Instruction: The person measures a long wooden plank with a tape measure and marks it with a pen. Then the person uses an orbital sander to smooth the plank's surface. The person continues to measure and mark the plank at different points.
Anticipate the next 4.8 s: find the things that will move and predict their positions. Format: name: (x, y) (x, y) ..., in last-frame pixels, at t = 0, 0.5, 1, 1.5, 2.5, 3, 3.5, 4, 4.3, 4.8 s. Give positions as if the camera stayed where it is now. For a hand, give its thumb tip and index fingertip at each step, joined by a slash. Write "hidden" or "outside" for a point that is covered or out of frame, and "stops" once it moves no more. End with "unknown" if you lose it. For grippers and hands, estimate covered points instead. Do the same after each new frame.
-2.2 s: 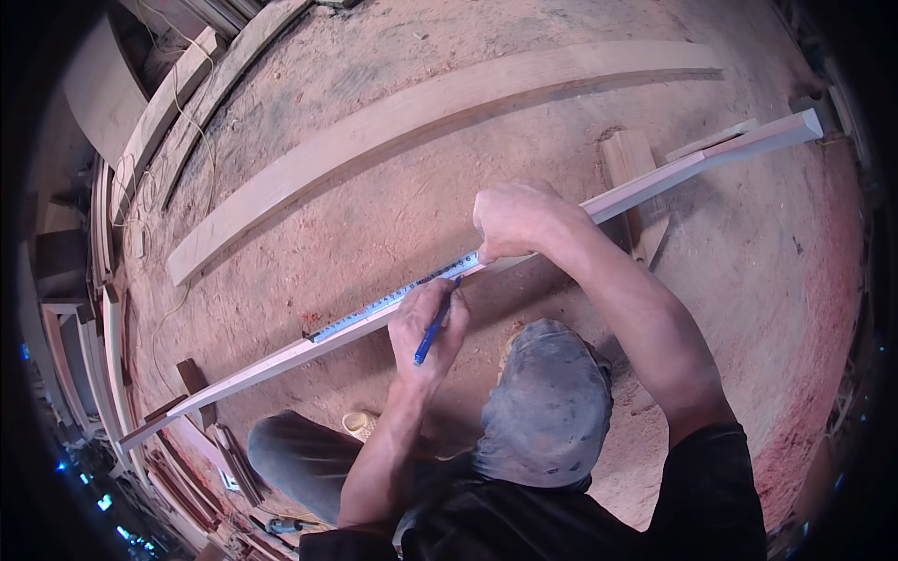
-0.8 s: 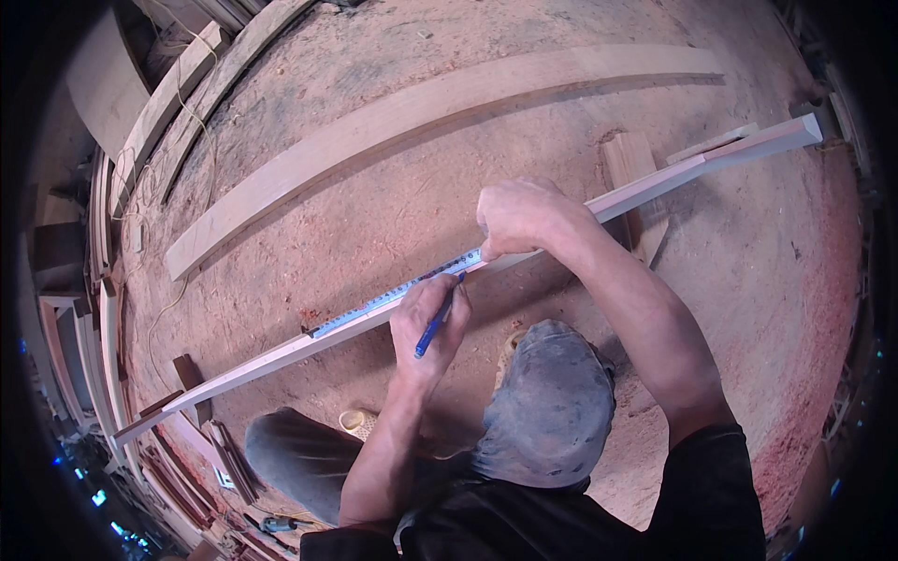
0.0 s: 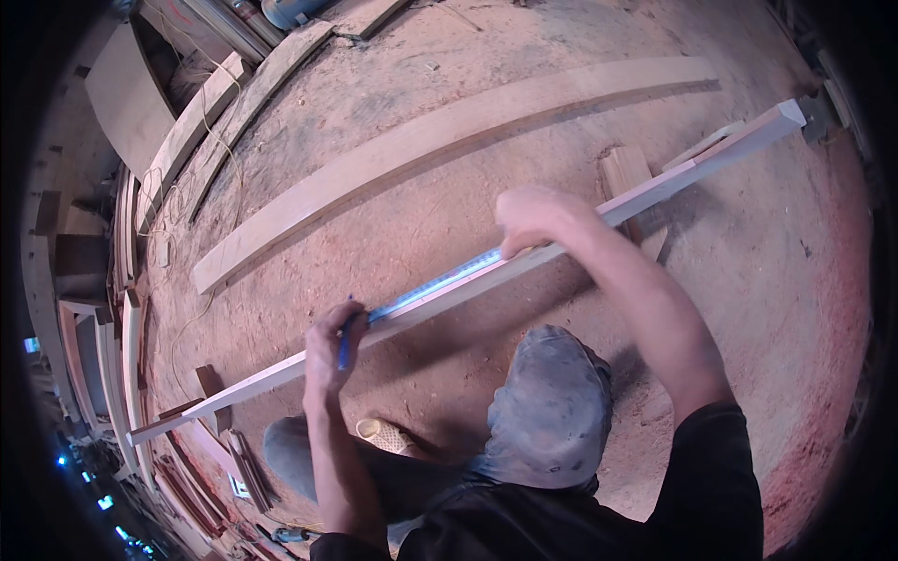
tape measure: (446, 279) (509, 247) (512, 246) (514, 246) (514, 248) (533, 231) (523, 236) (523, 242) (513, 246) (515, 247)
blue pen: (344, 341) (420, 303) (424, 302) (425, 302) (420, 305) (458, 275) (408, 271) (401, 345) (479, 341) (490, 298)
left hand: (364, 317)/(363, 311) (428, 291)/(429, 277) (436, 289)/(436, 276) (436, 288)/(438, 277) (434, 292)/(437, 281) (462, 278)/(455, 259) (414, 258)/(396, 240) (423, 314)/(424, 297) (506, 323)/(502, 307) (510, 277)/(505, 267)
right hand: (513, 253)/(520, 236) (579, 225)/(589, 207) (584, 223)/(592, 207) (585, 223)/(593, 206) (592, 224)/(599, 207) (607, 200)/(611, 184) (601, 196)/(602, 183) (583, 222)/(592, 205) (581, 223)/(588, 206) (579, 229)/(586, 211)

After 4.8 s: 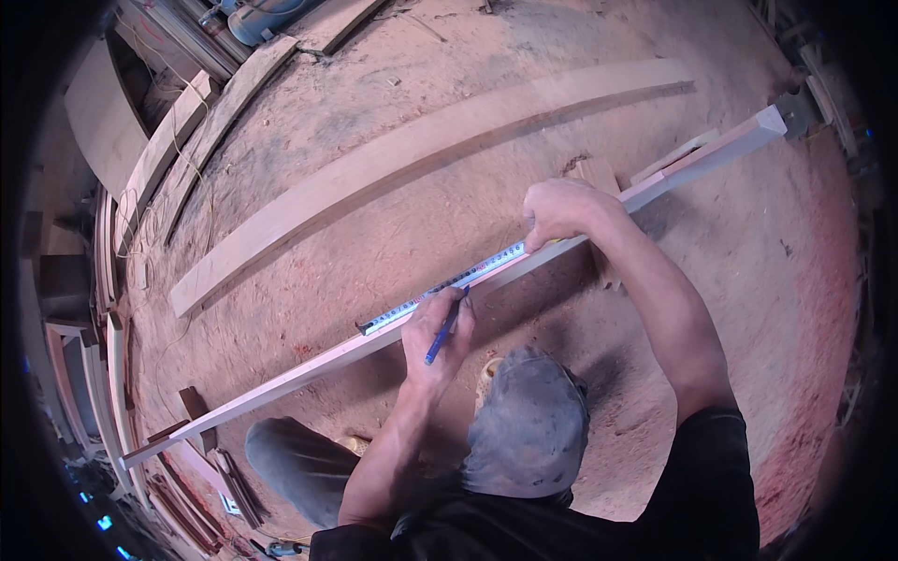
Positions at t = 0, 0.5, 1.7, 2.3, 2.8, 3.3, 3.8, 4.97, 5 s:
blue pen: (446, 327) (439, 333) (440, 331) (468, 319) (484, 304) (485, 302) (485, 302) (361, 258) (342, 233)
left hand: (465, 305)/(460, 296) (456, 306)/(452, 299) (458, 304)/(454, 297) (488, 295)/(484, 289) (504, 279)/(498, 271) (504, 279)/(498, 270) (505, 278)/(499, 271) (407, 215)/(401, 202) (375, 193)/(370, 180)

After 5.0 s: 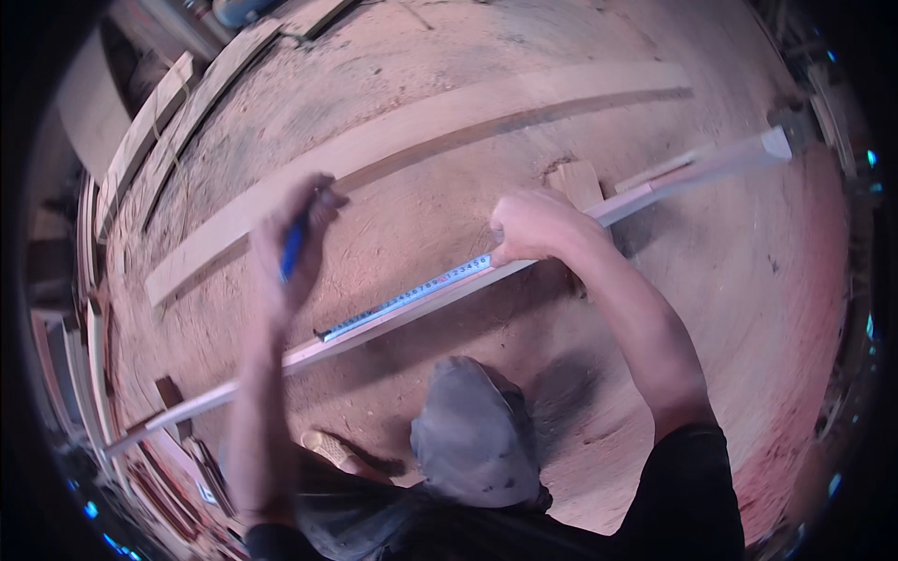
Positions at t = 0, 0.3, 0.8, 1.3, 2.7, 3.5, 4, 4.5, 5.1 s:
tape measure: (434, 285) (435, 280) (443, 272) (465, 260) (498, 249) stops
blue pen: (297, 236) (277, 316) (342, 317) (364, 308) (402, 299) (401, 299) (396, 282) (499, 293) (492, 293)
left hand: (330, 194)/(329, 178) (308, 305)/(306, 292) (357, 311)/(362, 303) (383, 303)/(389, 296) (417, 291)/(420, 282) (418, 290)/(420, 281) (421, 274)/(411, 247) (510, 276)/(508, 261) (506, 270)/(503, 261)
right hand: (502, 264)/(513, 244) (504, 258)/(518, 236) (521, 249)/(534, 228) (542, 237)/(556, 217) (570, 225)/(580, 207) stops

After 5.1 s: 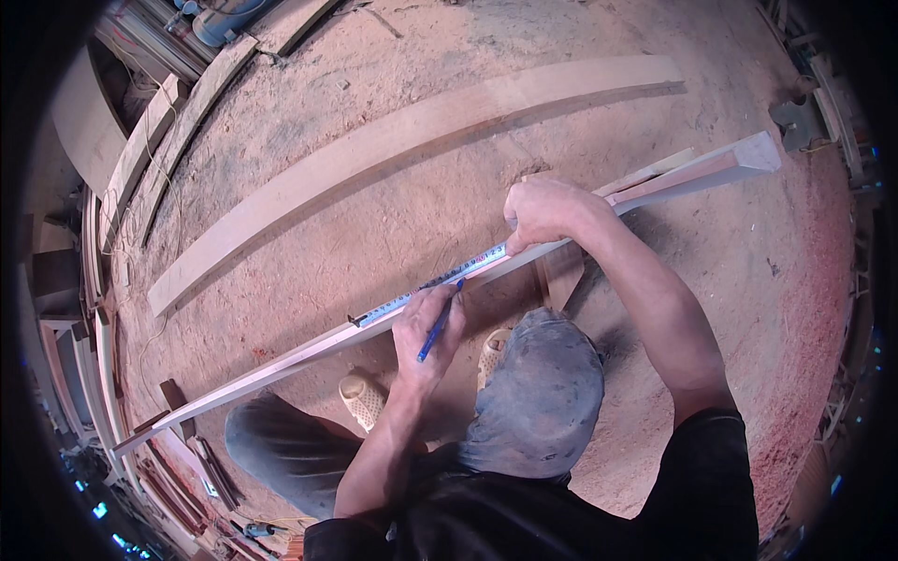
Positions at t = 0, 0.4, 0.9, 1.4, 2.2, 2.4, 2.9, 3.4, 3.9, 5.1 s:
tape measure: (455, 273) (455, 273) (454, 273) (450, 274) (465, 267) (484, 257) stops
blue pen: (441, 321) (441, 320) (438, 320) (437, 328) (412, 310) (412, 306) (412, 303) (419, 300) (485, 298) (483, 295)
left hand: (455, 298)/(451, 289) (455, 296)/(453, 286) (455, 295)/(454, 288) (461, 303)/(459, 298) (430, 291)/(426, 282) (430, 289)/(429, 281) (432, 290)/(429, 281) (435, 285)/(425, 262) (500, 278)/(499, 271) (501, 272)/(496, 267)
right hand: (520, 253)/(531, 232) (521, 252)/(531, 230) (520, 253)/(531, 231) (518, 250)/(530, 230) (518, 253)/(531, 232) (540, 238)/(551, 214) (552, 238)/(559, 213) stops

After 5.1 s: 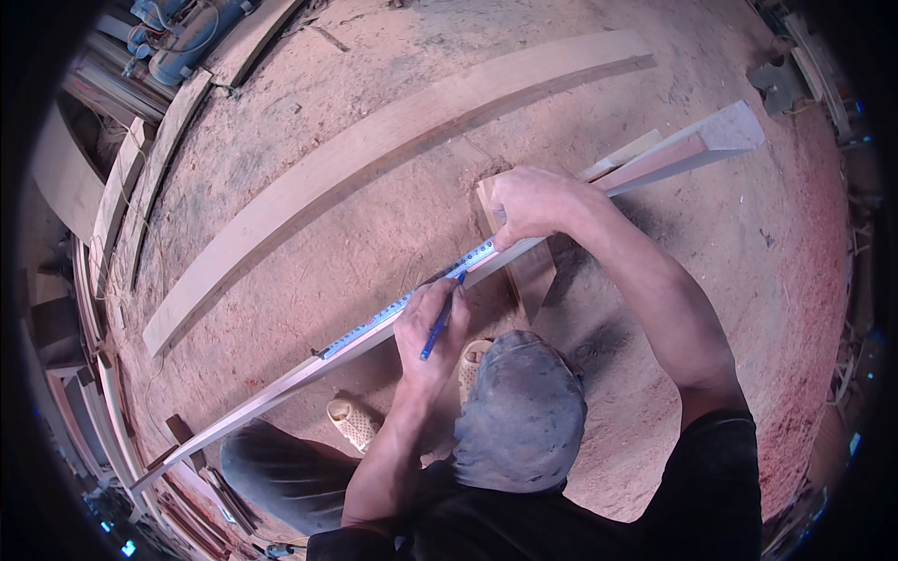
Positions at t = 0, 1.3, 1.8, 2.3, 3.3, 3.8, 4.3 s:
tape measure: (448, 272) (341, 223) (498, 278) (497, 282) (470, 250) stops
blue pen: (442, 317) (182, 450) (302, 295) (341, 263) (395, 276) (380, 296) (395, 289)
left hand: (457, 290)/(452, 285) (200, 419)/(162, 398) (325, 299)/(335, 275) (346, 270)/(352, 267) (419, 282)/(416, 271) (399, 296)/(401, 286) (419, 285)/(418, 284)
right hand: (505, 249)/(521, 221) (436, 239)/(465, 223) (630, 286)/(655, 255) (594, 301)/(609, 293) (521, 230)/(529, 209) stops

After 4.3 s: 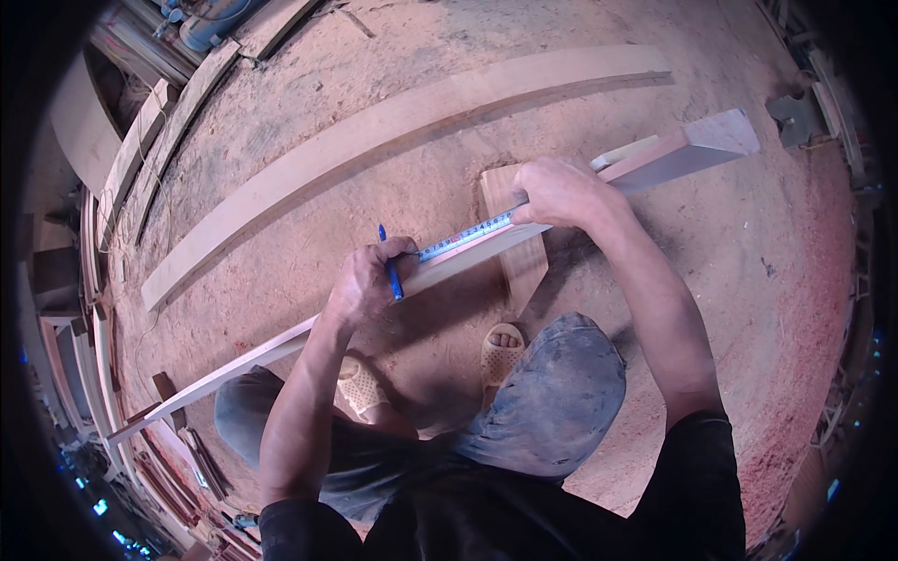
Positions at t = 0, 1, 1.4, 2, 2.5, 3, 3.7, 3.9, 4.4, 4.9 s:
blue pen: (389, 262) (386, 265) (388, 266) (389, 264) (391, 279) (461, 284) (479, 271) stops
left hand: (412, 261)/(411, 260) (408, 265)/(410, 260) (410, 264)/(407, 262) (405, 264)/(406, 259) (414, 252)/(400, 219) (477, 266)/(474, 252) (496, 248)/(493, 242) stops

